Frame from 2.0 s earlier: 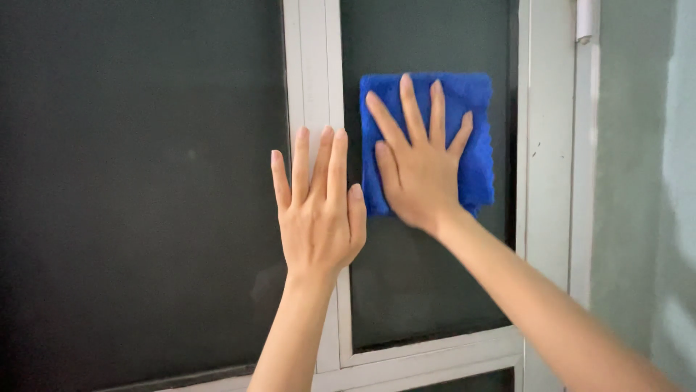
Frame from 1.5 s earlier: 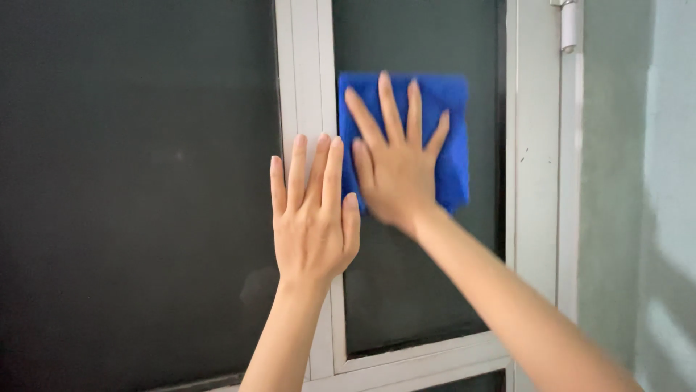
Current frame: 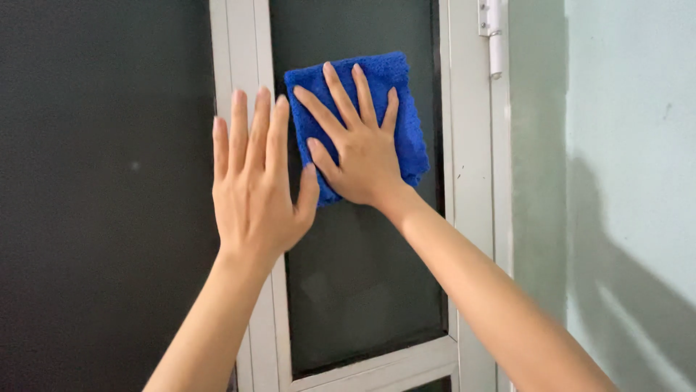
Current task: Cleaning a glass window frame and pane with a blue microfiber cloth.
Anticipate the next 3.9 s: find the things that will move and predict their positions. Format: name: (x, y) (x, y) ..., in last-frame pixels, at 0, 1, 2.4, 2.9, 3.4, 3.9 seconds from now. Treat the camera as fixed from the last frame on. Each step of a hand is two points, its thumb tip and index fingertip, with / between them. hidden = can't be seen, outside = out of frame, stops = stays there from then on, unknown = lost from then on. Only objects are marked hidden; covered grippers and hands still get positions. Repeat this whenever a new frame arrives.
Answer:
blue microfiber cloth: (357, 127) (403, 182) (418, 165) (423, 161) (430, 90) (419, 91)
left hand: (310, 164)/(282, 100) (300, 141)/(286, 83) (298, 135)/(277, 80) (298, 138)/(279, 83) (302, 138)/(284, 83) (292, 140)/(277, 84)
right hand: (310, 139)/(299, 89) (352, 191)/(360, 136) (374, 170)/(384, 114) (379, 163)/(391, 110) (384, 83)/(421, 24) (373, 86)/(397, 26)

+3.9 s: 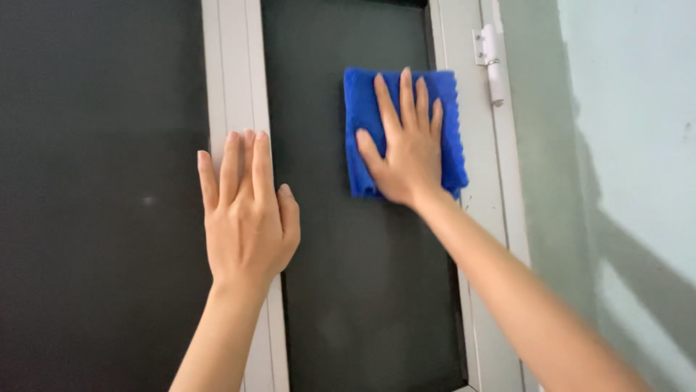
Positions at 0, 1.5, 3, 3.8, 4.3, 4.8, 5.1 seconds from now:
blue microfiber cloth: (405, 134) (407, 141) (363, 120) (350, 128) (340, 50) (340, 118) (344, 176)
left hand: (280, 186)/(263, 134) (303, 179)/(275, 125) (303, 177)/(266, 116) (293, 165)/(249, 101) (294, 147)/(260, 90) (289, 149)/(250, 89) (284, 149)/(253, 91)
right hand: (360, 132)/(379, 77) (354, 142)/(362, 88) (306, 121)/(311, 62) (302, 120)/(299, 73) (289, 33)/outside (293, 113)/(292, 59) (298, 169)/(299, 117)

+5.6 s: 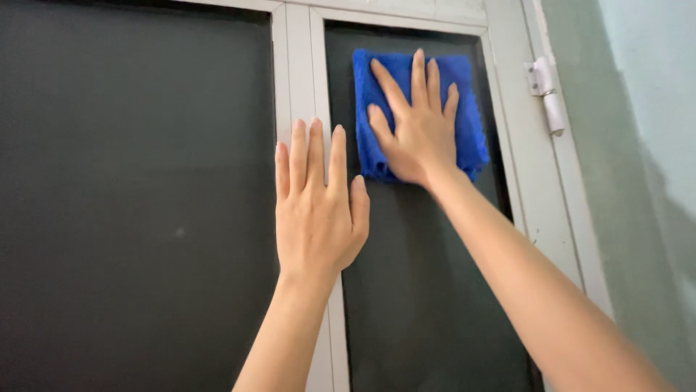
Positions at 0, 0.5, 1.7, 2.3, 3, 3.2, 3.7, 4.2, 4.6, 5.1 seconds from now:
blue microfiber cloth: (420, 117) (421, 86) (448, 119) (382, 96) (433, 95) (383, 95) (449, 100) (404, 104) (435, 111) (434, 117)
left hand: (359, 177)/(340, 128) (360, 175)/(340, 125) (358, 182)/(346, 131) (366, 185)/(347, 125) (364, 179)/(346, 119) (365, 178)/(346, 115) (364, 179)/(343, 118) (358, 181)/(341, 123) stops
right hand: (373, 107)/(376, 62) (375, 76)/(379, 33) (402, 108)/(407, 66) (334, 82)/(336, 41) (390, 74)/(407, 38) (338, 79)/(343, 38) (411, 73)/(429, 43) (360, 90)/(362, 49) (397, 90)/(417, 54) (392, 100)/(401, 59)

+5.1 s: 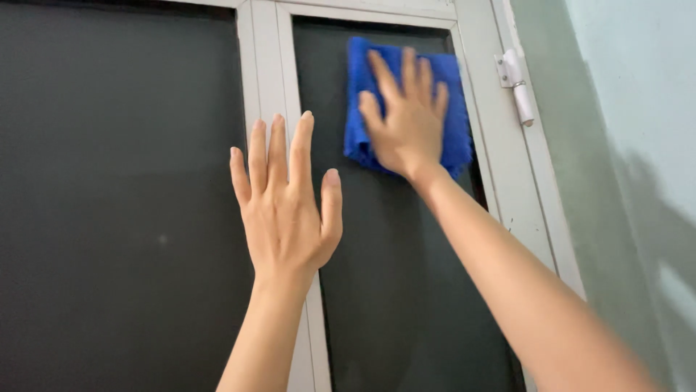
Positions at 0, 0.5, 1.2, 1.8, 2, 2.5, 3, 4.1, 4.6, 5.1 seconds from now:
blue microfiber cloth: (408, 109) (366, 154) (362, 177) (441, 189) (408, 202) (414, 210) (378, 231) (408, 231) (379, 249) (457, 252)
left hand: (330, 174)/(308, 117) (335, 176)/(288, 115) (348, 261)/(309, 201) (356, 272)/(310, 207) (354, 274)/(307, 214) (350, 281)/(314, 227) (364, 294)/(324, 227) (369, 301)/(332, 248) (367, 311)/(327, 254) (365, 318)/(327, 260)
right hand: (365, 94)/(373, 51) (320, 146)/(332, 98) (320, 172)/(325, 126) (404, 183)/(410, 144) (368, 196)/(384, 153) (372, 209)/(377, 162) (333, 229)/(342, 180) (363, 239)/(364, 190) (327, 253)/(332, 206) (415, 251)/(425, 206)

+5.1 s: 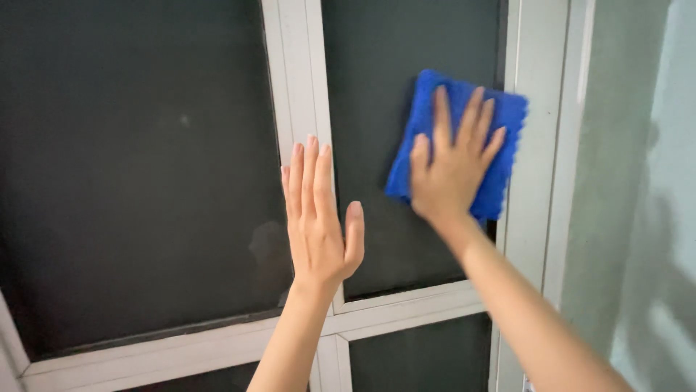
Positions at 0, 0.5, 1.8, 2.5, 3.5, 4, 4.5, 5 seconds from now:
blue microfiber cloth: (458, 145) (449, 163) (389, 205) (423, 213) (446, 197) (450, 134) (467, 43) (460, 39)
left hand: (355, 200)/(325, 148) (348, 215)/(326, 168) (361, 251)/(332, 199) (351, 260)/(321, 209) (363, 194)/(348, 146) (361, 151)/(346, 105) (372, 151)/(358, 106) (367, 153)/(362, 111)
right hand: (418, 138)/(441, 90) (408, 159)/(416, 115) (342, 211)/(347, 163) (379, 222)/(386, 176) (408, 203)/(413, 161) (413, 133)/(421, 87) (428, 34)/outside (420, 31)/outside

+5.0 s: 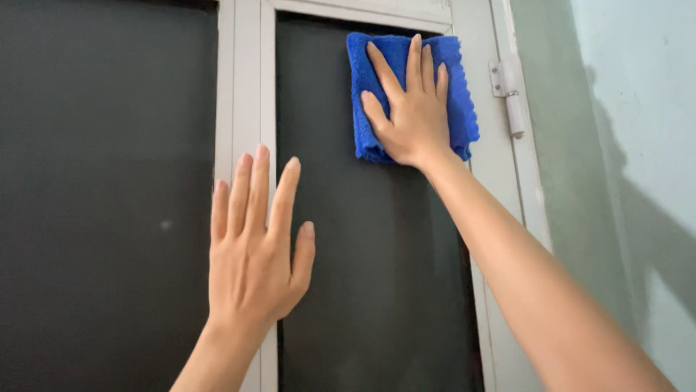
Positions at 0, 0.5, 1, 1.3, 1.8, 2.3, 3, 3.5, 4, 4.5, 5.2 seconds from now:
blue microfiber cloth: (412, 99) (412, 170) (440, 296) (454, 317) (385, 337) (366, 264) (351, 145) (346, 62) (397, 60) (378, 73) (395, 97)
left hand: (309, 223)/(295, 162) (293, 266)/(268, 201) (317, 338)/(292, 261) (314, 355)/(271, 268) (302, 338)/(262, 256) (320, 227)/(298, 159) (310, 146)/(284, 86) (316, 150)/(297, 97) (306, 152)/(290, 97) (302, 150)/(279, 92) (292, 149)/(272, 94)
right hand: (366, 90)/(372, 43) (363, 174)/(370, 119) (389, 314)/(389, 252) (400, 337)/(398, 272) (325, 358)/(328, 284) (313, 276)/(316, 217) (298, 149)/(301, 94) (299, 52)/(303, 3) (354, 45)/(364, 4) (340, 52)/(362, 12) (356, 82)/(370, 41)

